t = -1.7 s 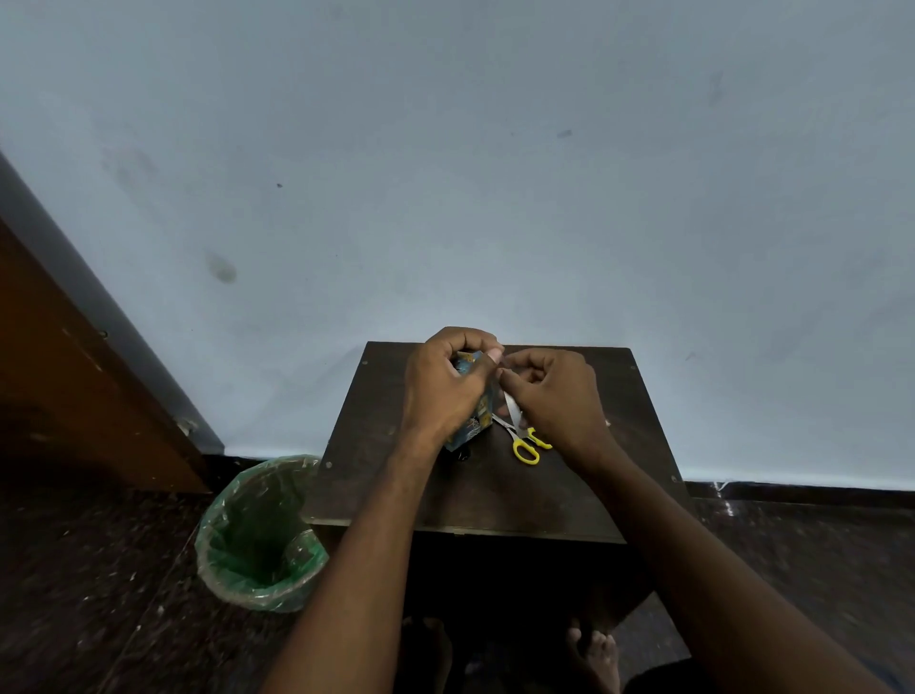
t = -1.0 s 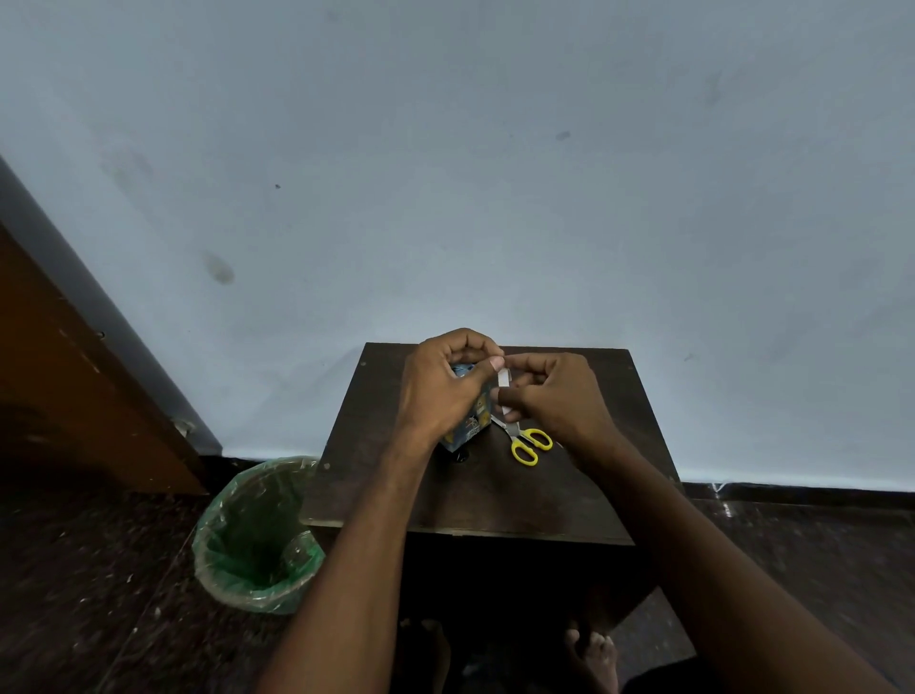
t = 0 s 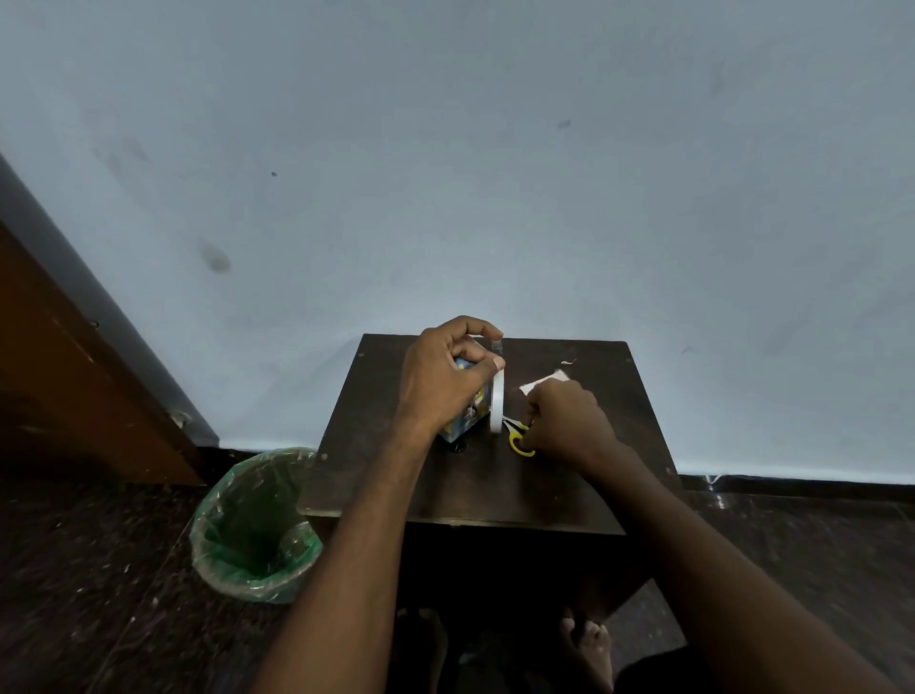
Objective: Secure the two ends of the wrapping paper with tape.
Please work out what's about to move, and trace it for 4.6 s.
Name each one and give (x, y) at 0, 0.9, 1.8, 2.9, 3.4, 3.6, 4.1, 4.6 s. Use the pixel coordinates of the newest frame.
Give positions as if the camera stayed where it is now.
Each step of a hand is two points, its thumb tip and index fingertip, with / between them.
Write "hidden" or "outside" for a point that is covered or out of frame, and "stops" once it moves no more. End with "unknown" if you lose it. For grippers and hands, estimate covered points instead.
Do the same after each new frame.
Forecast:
roll of clear tape: (497, 399) (495, 405) (497, 408) (495, 410) (487, 414) (485, 408) (493, 407) (489, 390)
yellow-handled scissors: (518, 431) (528, 376) (535, 389) (530, 437) (535, 446) stops
left hand: (496, 362)/(496, 342) (497, 369)/(498, 348) (494, 375)/(507, 350) (495, 371)/(489, 331) (492, 368)/(486, 329) (484, 360)/(476, 319) (490, 362)/(480, 314) (492, 358)/(467, 306)
right hand: (535, 436)/(537, 429) (555, 396)/(526, 382) (539, 407)/(519, 380) (546, 432)/(538, 427) (515, 420)/(513, 407) (503, 449)/(500, 426) (495, 387)/(510, 335) (511, 373)/(502, 365)

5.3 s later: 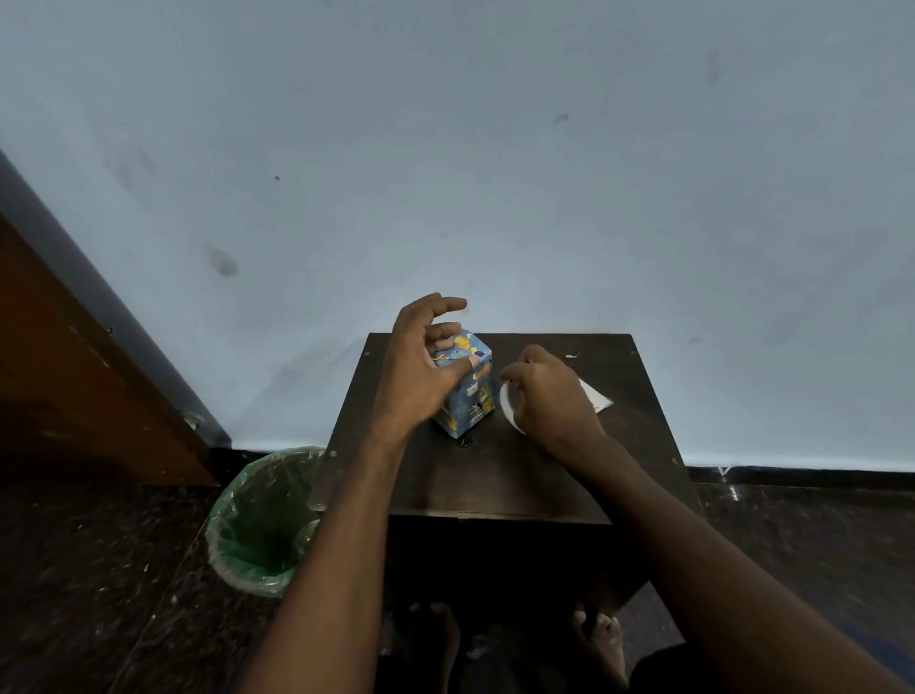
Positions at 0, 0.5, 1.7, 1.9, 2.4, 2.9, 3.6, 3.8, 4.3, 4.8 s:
box wrapped in blue patterned paper: (466, 385) (455, 384) (445, 386) stops
roll of clear tape: (515, 405) (509, 432) stops
left hand: (475, 359)/(459, 302) (457, 364)/(445, 310) (418, 347)/(440, 347) (425, 344)/(435, 346) (439, 360)/(440, 357) (439, 358)/(439, 357) (433, 356)/(434, 348) (435, 357)/(437, 353) (437, 360)/(435, 357) (431, 353)/(415, 339)
right hand: (518, 390)/(505, 382) (481, 375)/(471, 355) (465, 382)/(466, 370) (462, 384)/(464, 371) (464, 383)/(464, 371) (464, 382)/(464, 372) (461, 382)/(460, 367) (461, 380)/(459, 364) (472, 392)/(442, 371) (461, 391)/(441, 356)

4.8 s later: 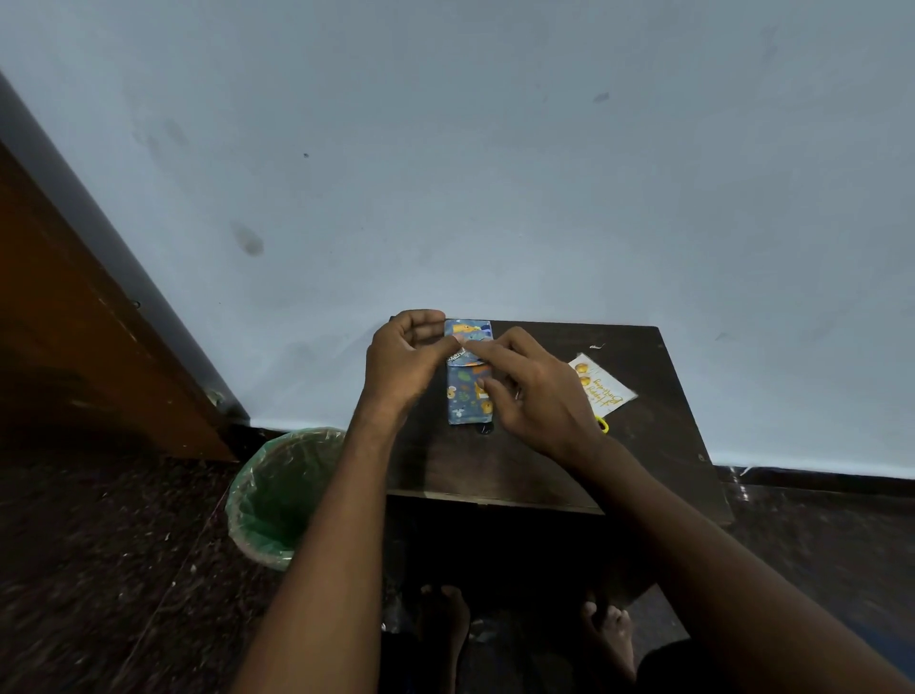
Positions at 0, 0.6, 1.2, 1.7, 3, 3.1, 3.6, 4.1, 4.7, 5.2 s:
box wrapped in blue patterned paper: (469, 372) (471, 371) (476, 385) (482, 382) (491, 387) stops
roll of clear tape: (537, 420) (537, 420) (537, 420) (537, 420) (548, 329) (543, 331) (522, 351) (527, 377) (529, 375) (519, 374)
left hand: (459, 338)/(443, 322) (447, 332)/(455, 314) (450, 348)/(471, 315) (469, 324)/(487, 317) (509, 327)/(515, 318) (507, 326)/(510, 321) (494, 326)/(498, 330) (504, 327)/(507, 327) (521, 327)/(522, 318) (517, 322)/(519, 320)
right hand: (488, 376)/(470, 340) (486, 360)/(500, 327) (472, 392)/(488, 342) (477, 406)/(500, 357) (532, 354)/(541, 343) (529, 358)/(539, 347) (512, 353)/(531, 336) (524, 340)/(519, 345) (530, 333)/(520, 331) (511, 345)/(517, 332)

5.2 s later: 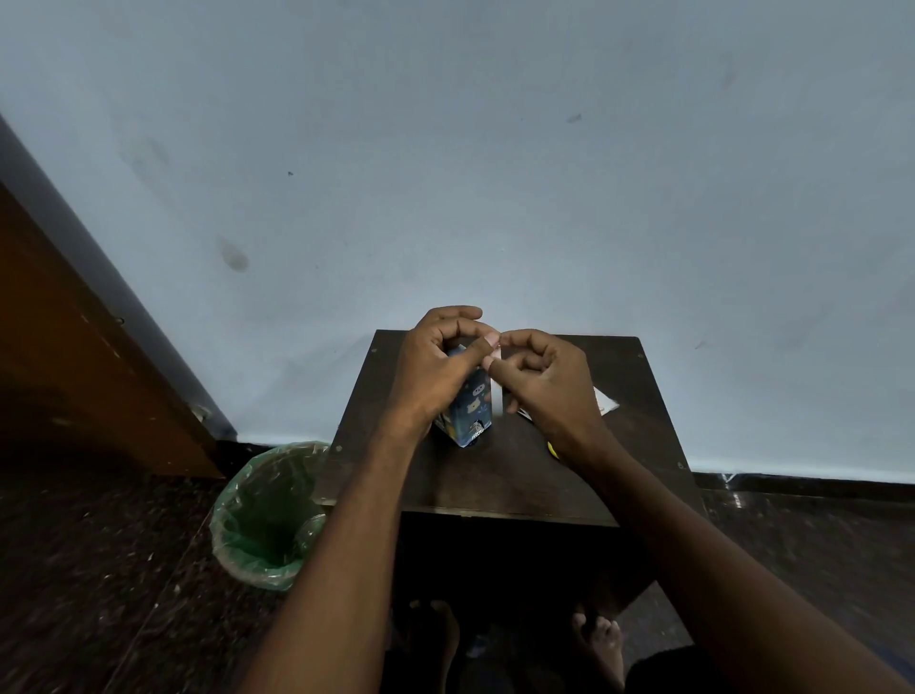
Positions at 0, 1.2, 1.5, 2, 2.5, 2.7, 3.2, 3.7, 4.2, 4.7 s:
yellow-handled scissors: (542, 436) (548, 433) (547, 432) (541, 418) (535, 373) (541, 371) (530, 371) (532, 372) (530, 369) (515, 421)
left hand: (495, 336)/(497, 334) (503, 362)/(502, 344) (499, 358)/(499, 340) (502, 361)/(500, 342) (496, 359)/(498, 339) (491, 359)/(495, 336) (486, 362)/(496, 335) (490, 367)/(498, 337) (493, 362)/(477, 312) (498, 362)/(484, 316)
right hand: (490, 358)/(496, 346) (566, 423)/(550, 424) (572, 427)/(557, 420) (553, 419)/(560, 389) (546, 385)/(532, 376) (552, 394)/(542, 370) (536, 392)/(530, 369) (540, 385)/(530, 365) (530, 384)/(525, 359) (518, 418)/(532, 405)

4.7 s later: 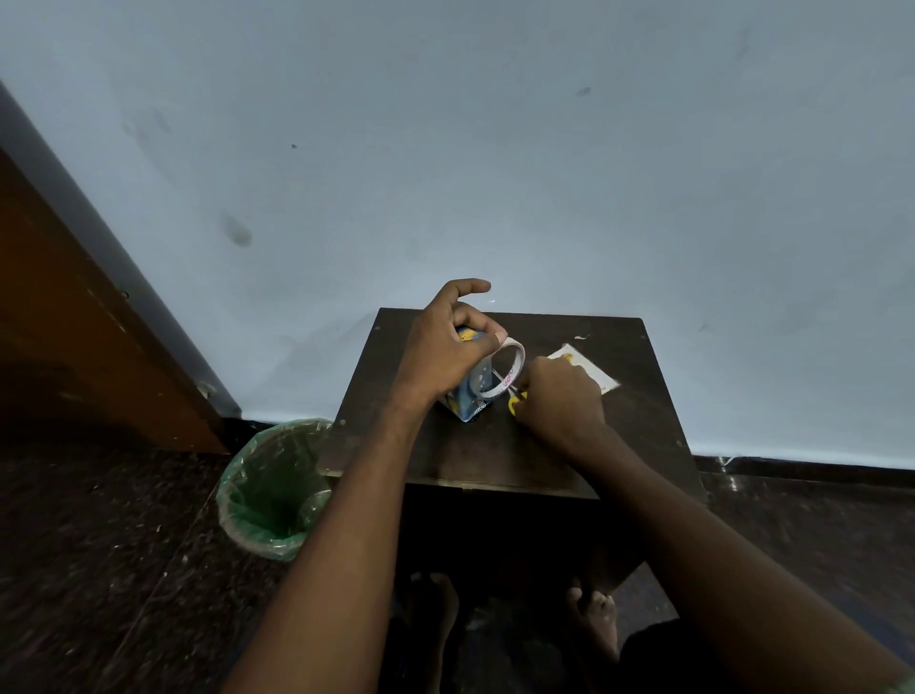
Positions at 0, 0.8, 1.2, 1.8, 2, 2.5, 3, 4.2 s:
box wrapped in blue patterned paper: (469, 381) (463, 381) (471, 369) (465, 369) (466, 373) (462, 369) stops
roll of clear tape: (497, 369) (491, 369) (531, 372) (528, 403) stops
left hand: (499, 337)/(486, 292) (506, 333)/(485, 286) (510, 350)/(492, 279) (454, 336)/(482, 311) (464, 335)/(481, 312) (459, 350)/(473, 325) (464, 348)/(463, 328) (446, 326)/(436, 319)
right hand: (518, 394)/(531, 382) (511, 340)/(499, 337) (532, 345)/(518, 337) (522, 340)/(502, 320) (482, 361)/(475, 333) (474, 369)/(477, 341) (476, 368)/(480, 340) (471, 369)/(466, 338)

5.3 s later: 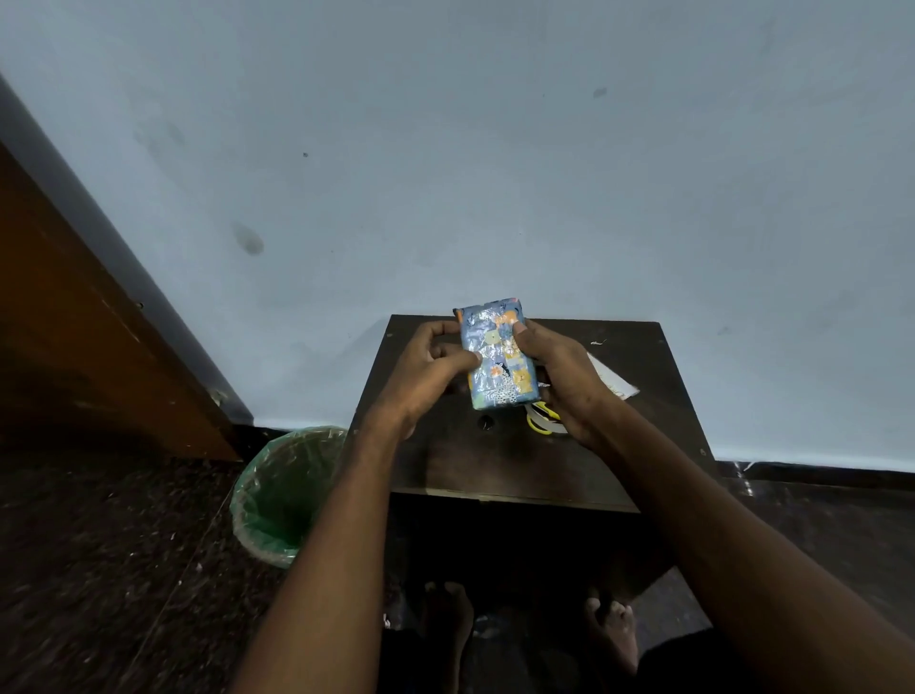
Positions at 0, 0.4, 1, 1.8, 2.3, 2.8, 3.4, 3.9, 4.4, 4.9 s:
box wrapped in blue patterned paper: (497, 353) (492, 360) (494, 363) (481, 366) (479, 363) (490, 366) (502, 372) (511, 348) (487, 357) (493, 367)
left hand: (474, 360)/(463, 335) (489, 362)/(453, 331) (496, 341)/(462, 337) (447, 346)/(467, 339) (467, 347)/(473, 337) (460, 351)/(475, 334) (495, 351)/(471, 315) (487, 346)/(482, 324) (481, 349)/(469, 318) (469, 334)/(470, 314)
right hand: (515, 328)/(502, 328) (508, 334)/(496, 324) (509, 337)/(502, 319) (504, 359)/(508, 311) (502, 350)/(507, 310) (513, 348)/(513, 315) (499, 343)/(530, 331) (525, 321)/(498, 332) (522, 330)/(519, 319) (510, 340)/(523, 335)

